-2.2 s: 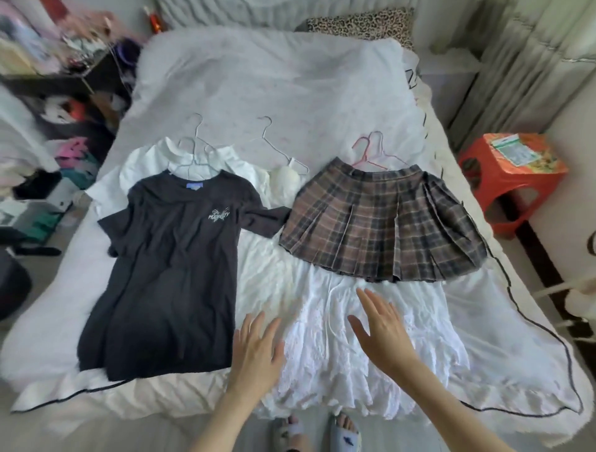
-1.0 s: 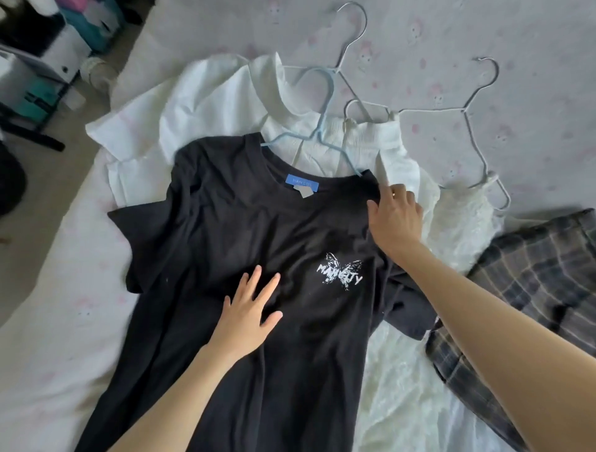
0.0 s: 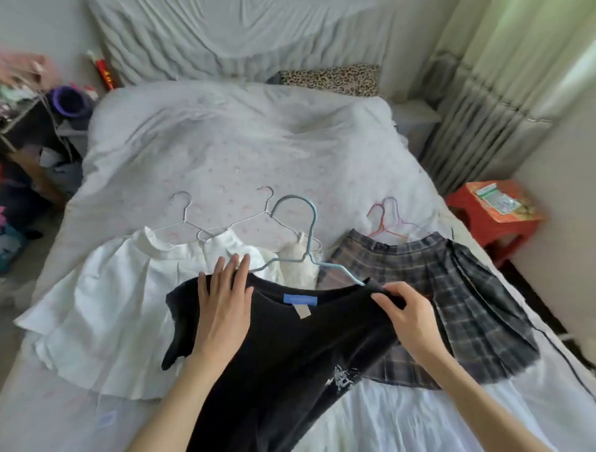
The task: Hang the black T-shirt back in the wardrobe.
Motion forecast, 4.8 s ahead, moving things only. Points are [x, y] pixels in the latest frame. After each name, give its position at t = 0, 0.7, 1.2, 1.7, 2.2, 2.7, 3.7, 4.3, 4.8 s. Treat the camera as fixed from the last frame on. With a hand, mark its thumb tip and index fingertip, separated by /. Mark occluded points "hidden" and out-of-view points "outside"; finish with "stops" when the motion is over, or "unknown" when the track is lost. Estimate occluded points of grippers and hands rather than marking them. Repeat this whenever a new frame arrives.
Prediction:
left hand: [248, 290]/[244, 260] outside unknown

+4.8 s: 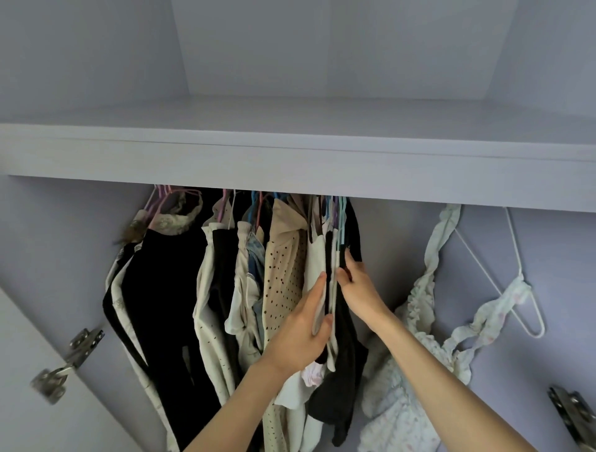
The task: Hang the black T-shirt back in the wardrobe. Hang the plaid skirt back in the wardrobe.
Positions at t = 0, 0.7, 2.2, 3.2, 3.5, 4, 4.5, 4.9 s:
left hand: [334, 311]/[326, 268] outside/[192, 441] unknown
right hand: [336, 265]/[342, 244] [255, 448]/[260, 400] unknown

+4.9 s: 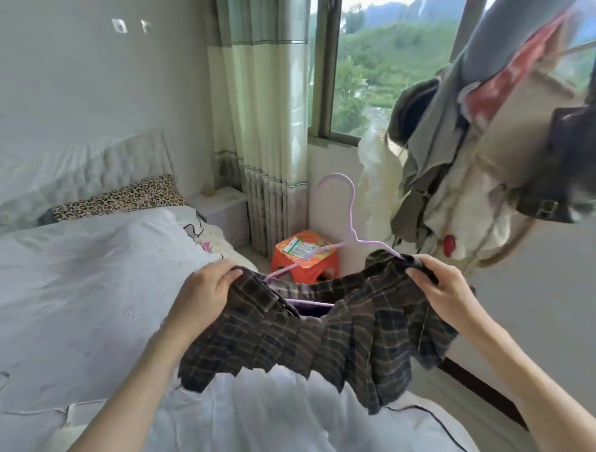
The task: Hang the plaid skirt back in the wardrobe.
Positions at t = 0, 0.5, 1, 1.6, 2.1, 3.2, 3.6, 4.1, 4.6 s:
plaid pleated skirt on a pink hanger: [321, 336] outside outside hidden hidden hidden hidden hidden hidden
left hand: [236, 268]/[243, 269] [472, 363]/[455, 358] outside unknown
right hand: [405, 271]/[398, 267] outside unknown

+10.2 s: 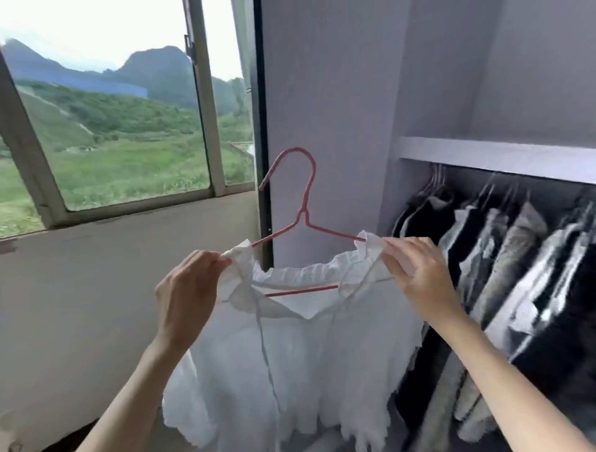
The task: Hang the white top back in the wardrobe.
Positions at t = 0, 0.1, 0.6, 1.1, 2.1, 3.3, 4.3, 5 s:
white ruffled top on a red hanger: [293, 359] [322, 346] [427, 406] outside outside outside outside outside
left hand: [222, 257]/[222, 267] [256, 247]/[257, 256] [379, 283]/[385, 276] [496, 331]/[513, 314] outside outside [496, 329]/[505, 302] outside
right hand: [382, 250]/[381, 242] [417, 251]/[422, 251] [562, 362]/outside outside outside outside [557, 339]/[561, 347] outside/[319, 450]

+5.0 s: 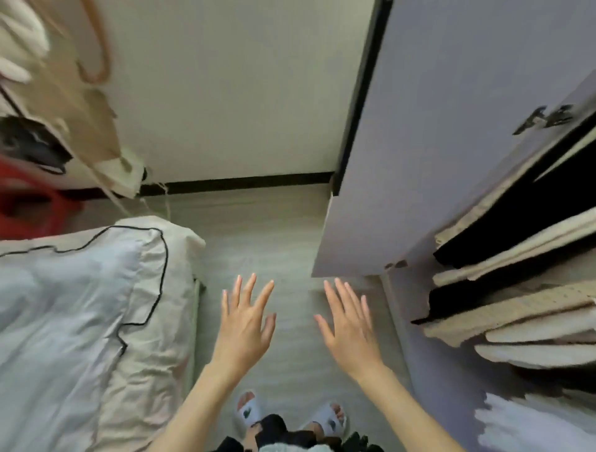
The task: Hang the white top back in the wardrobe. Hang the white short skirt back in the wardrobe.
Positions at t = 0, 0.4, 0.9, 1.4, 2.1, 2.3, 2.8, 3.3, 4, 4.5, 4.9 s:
white pleated short skirt on a wire hanger: hidden outside outside outside outside outside outside outside outside outside [104, 303]
left hand: [271, 314]/[268, 286] [60, 397]/[62, 370] outside outside outside outside outside outside unknown
right hand: [318, 314]/[325, 285] [158, 353]/[153, 317] outside outside outside outside outside outside outside outside [180, 218]/[222, 247]

